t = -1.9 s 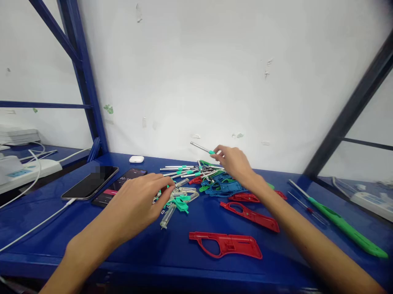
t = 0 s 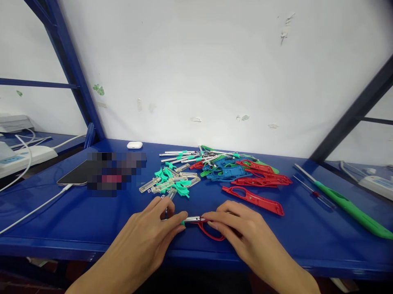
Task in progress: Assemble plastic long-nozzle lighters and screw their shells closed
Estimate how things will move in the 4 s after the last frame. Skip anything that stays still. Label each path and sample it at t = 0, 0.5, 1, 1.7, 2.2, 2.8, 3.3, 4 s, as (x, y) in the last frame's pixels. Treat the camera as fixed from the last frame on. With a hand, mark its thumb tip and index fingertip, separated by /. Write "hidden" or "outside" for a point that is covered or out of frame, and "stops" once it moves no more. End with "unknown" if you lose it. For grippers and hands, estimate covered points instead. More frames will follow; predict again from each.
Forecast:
metal nozzle tube with green slider and wires: (184, 221) (184, 222) (182, 222) (172, 223) (172, 221) (170, 220) (182, 221) (189, 219)
left hand: (179, 220)/(187, 220) (177, 222)/(188, 222) (166, 226)/(192, 214) (152, 231)/(197, 220) (156, 227)/(198, 219) (173, 227)/(195, 209) (182, 234)/(207, 224) (176, 235)/(204, 220)
right hand: (213, 223)/(201, 219) (218, 224)/(196, 224) (216, 227)/(195, 224) (215, 224)/(204, 212) (231, 228)/(226, 226) (230, 225)/(224, 224) stops

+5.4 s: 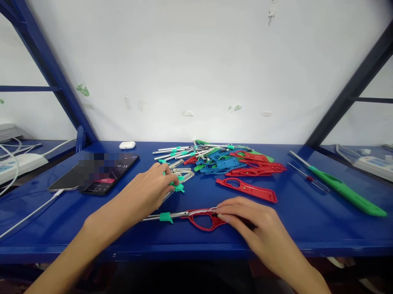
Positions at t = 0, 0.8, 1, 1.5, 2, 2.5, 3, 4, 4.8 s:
metal nozzle tube with green slider and wires: (166, 216) (166, 216) (166, 216) (166, 216) (166, 216) (133, 224) (133, 227) (135, 222) (138, 223)
red lighter shell half: (215, 220) (215, 220) (215, 220) (215, 220) (220, 221) (219, 219) (218, 217) (222, 219) (225, 222)
green plastic trigger: (178, 188) (199, 201) (206, 210) (209, 215) (213, 213) (208, 220) (207, 216) (213, 220) (216, 225)
left hand: (168, 186)/(176, 187) (196, 196)/(203, 198) (204, 204)/(216, 210) (204, 209)/(215, 217) (201, 209)/(209, 215) (196, 216)/(202, 225) (193, 213)/(201, 219) (199, 210)/(201, 221) (199, 210)/(202, 228)
right hand: (222, 216)/(214, 216) (224, 215)/(215, 198) (225, 214)/(217, 200) (222, 215)/(215, 203) (222, 215)/(217, 207) (224, 213)/(220, 209) (225, 215)/(222, 216) (223, 223)/(224, 228) (226, 223)/(224, 230)

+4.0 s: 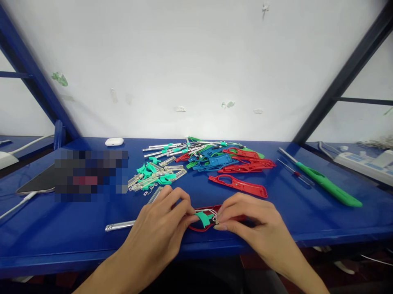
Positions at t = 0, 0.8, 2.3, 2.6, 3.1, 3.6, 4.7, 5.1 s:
metal nozzle tube with green slider and wires: (121, 225) (125, 226) (126, 223) stops
left hand: (190, 210)/(192, 221) (191, 210)/(194, 228) (190, 209)/(201, 213) (187, 210)/(205, 210) (183, 218)/(206, 214) (193, 219)/(202, 219) (192, 209)/(204, 211) (190, 209)/(203, 208)
right hand: (215, 222)/(216, 227) (218, 221)/(216, 230) (215, 215)/(216, 218) (215, 216)/(216, 219) (217, 214)/(217, 218) (221, 216)/(220, 217) (220, 214)/(218, 213) (221, 213)/(214, 210)

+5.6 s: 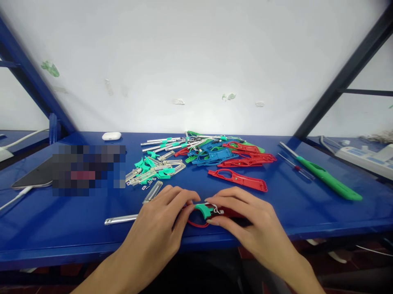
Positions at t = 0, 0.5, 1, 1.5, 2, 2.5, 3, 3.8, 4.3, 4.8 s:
left hand: (189, 202)/(200, 203) (192, 206)/(202, 207) (190, 204)/(198, 210) (171, 219)/(189, 214) (171, 217)/(189, 214) (168, 216)/(189, 215) (173, 214)/(190, 215) (170, 216)/(193, 207) (178, 209)/(193, 210) (179, 207)/(199, 205)
right hand: (211, 218)/(206, 205) (209, 218)/(199, 209) (211, 214)/(202, 208) (211, 213)/(204, 209) (211, 213)/(204, 207) (210, 212)/(204, 205) (210, 213)/(204, 206) (211, 212)/(205, 205) (211, 211)/(204, 207) (224, 207)/(213, 198)

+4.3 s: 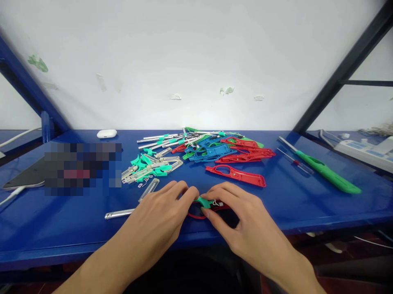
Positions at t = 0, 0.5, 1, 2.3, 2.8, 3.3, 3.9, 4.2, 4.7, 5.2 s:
metal nozzle tube with green slider and wires: (120, 213) (120, 215) (121, 212) (159, 205) (153, 208) stops
clear plastic fuel tank: (149, 189) (149, 189) (149, 189) (149, 189) (149, 189) (149, 189) (149, 180) (149, 173) (164, 197) (221, 169)
left hand: (174, 207)/(191, 206) (176, 205)/(196, 201) (177, 203)/(196, 202) (164, 207)/(177, 190) (147, 205)/(164, 199) (131, 183)/(137, 184) (153, 182)/(156, 183) (144, 171)/(162, 171) (167, 184)/(175, 180) (128, 183)/(134, 189)
right hand: (208, 207)/(201, 204) (221, 204)/(210, 195) (223, 202)/(221, 207) (225, 212)/(219, 202) (215, 216)/(214, 192) (224, 204)/(216, 192) (223, 205)/(217, 194) (225, 203)/(219, 193) (205, 201)/(200, 190) (220, 177)/(221, 175)

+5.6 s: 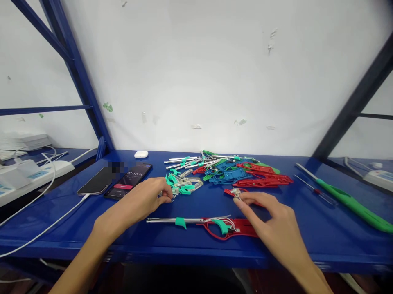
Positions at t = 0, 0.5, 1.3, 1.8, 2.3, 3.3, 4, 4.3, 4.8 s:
clear plastic fuel tank: (238, 194) (235, 198) (234, 210) (237, 214) (238, 210) (226, 213) (220, 214) (248, 205) (250, 217)
small metal lever clip: (173, 198) (178, 192) (219, 204) (220, 205) (220, 203) (219, 210) (215, 211) (235, 200) (235, 216)
left hand: (169, 197)/(170, 202) (178, 192)/(174, 199) (217, 202)/(221, 202) (212, 204)/(219, 209) (212, 203)/(207, 216) (210, 206)/(204, 223) (202, 209)/(201, 223) (211, 200)/(217, 198) (226, 208)/(226, 217)
right hand: (237, 200)/(236, 200) (236, 201)/(236, 201) (233, 212)/(230, 209) (233, 216)/(230, 209) (235, 211)/(232, 206) (239, 218)/(228, 213) (232, 226)/(220, 217) (253, 209)/(244, 205) (246, 219)/(239, 215)

